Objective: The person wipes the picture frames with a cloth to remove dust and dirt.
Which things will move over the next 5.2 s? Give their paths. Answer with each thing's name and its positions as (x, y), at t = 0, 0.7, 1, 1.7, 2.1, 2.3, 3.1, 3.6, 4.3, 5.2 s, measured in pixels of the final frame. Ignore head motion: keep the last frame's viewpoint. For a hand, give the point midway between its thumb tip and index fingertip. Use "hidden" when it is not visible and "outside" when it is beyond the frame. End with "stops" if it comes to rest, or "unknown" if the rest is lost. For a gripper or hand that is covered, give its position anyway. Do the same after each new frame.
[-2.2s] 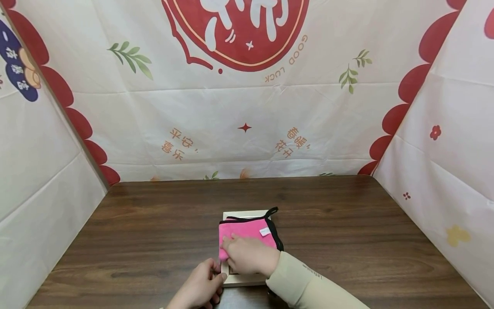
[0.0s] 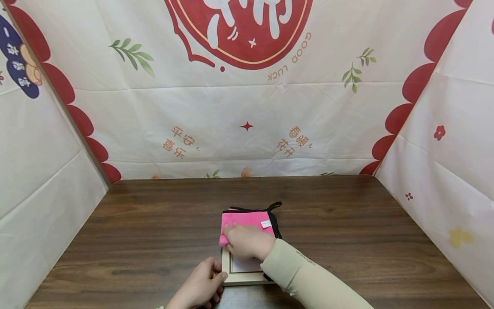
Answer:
pink cloth with black trim: (250, 226) (250, 225) (250, 223) (250, 222) (250, 222) (250, 222) (250, 218) (249, 218) (249, 216) (248, 213)
right hand: (234, 243) (234, 241) (233, 240) (232, 237) (233, 238) (233, 238) (233, 234) (231, 230) (231, 228) unknown

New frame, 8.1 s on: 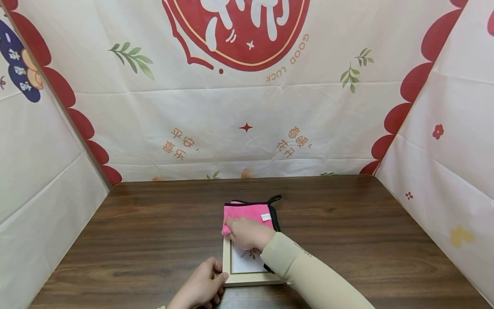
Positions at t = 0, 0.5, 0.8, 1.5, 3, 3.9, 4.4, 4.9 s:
pink cloth with black trim: (251, 218) (252, 221) (252, 224) (252, 230) (254, 240) (254, 241) (257, 243) (260, 245)
right hand: (235, 232) (236, 237) (236, 241) (236, 247) (236, 256) (238, 258) (239, 261) (244, 266)

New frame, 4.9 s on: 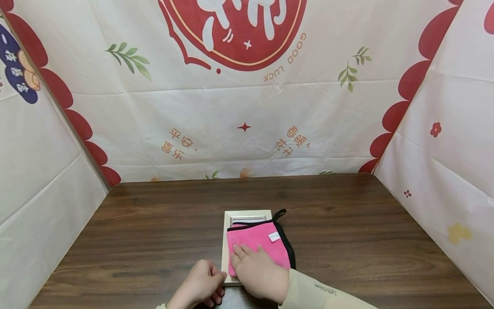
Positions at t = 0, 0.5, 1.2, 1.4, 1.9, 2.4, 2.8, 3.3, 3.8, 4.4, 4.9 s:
pink cloth with black trim: (259, 245) (260, 245) (260, 243) (260, 242) (259, 237) (259, 233) (258, 228) (258, 225) (258, 224) (259, 223) (263, 223)
right hand: (243, 265) (245, 266) (243, 262) (242, 260) (242, 253) (243, 245) (243, 240) (244, 238) (245, 236) (245, 235) (249, 235)

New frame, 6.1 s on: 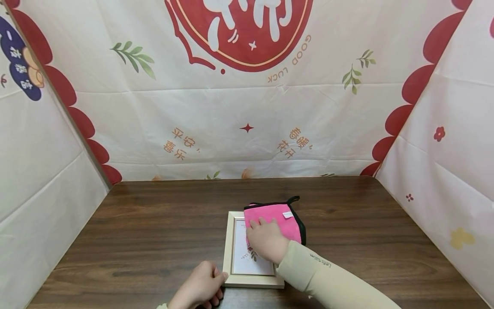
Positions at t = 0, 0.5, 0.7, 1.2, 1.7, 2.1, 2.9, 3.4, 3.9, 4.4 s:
pink cloth with black trim: (272, 222) (274, 222) (276, 222) (278, 224) (278, 224) (277, 223) (276, 224) (276, 227) (276, 232) (276, 235)
right hand: (259, 235) (261, 236) (262, 235) (264, 234) (264, 233) (264, 233) (261, 235) (260, 239) (259, 245) (259, 249)

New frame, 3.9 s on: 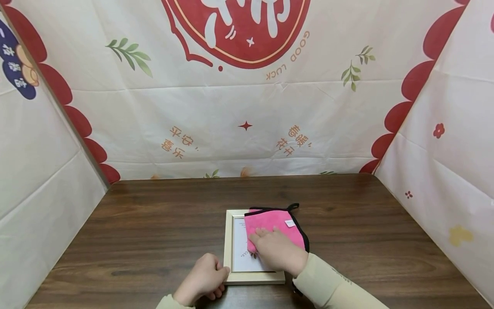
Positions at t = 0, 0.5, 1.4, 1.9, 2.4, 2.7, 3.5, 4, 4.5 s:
pink cloth with black trim: (275, 230) (275, 234) (276, 238) (276, 242) (276, 244) (276, 245) (273, 246) (269, 247) (265, 247)
right hand: (258, 243) (258, 247) (257, 253) (258, 259) (260, 260) (259, 261) (254, 262) (251, 263) (248, 264)

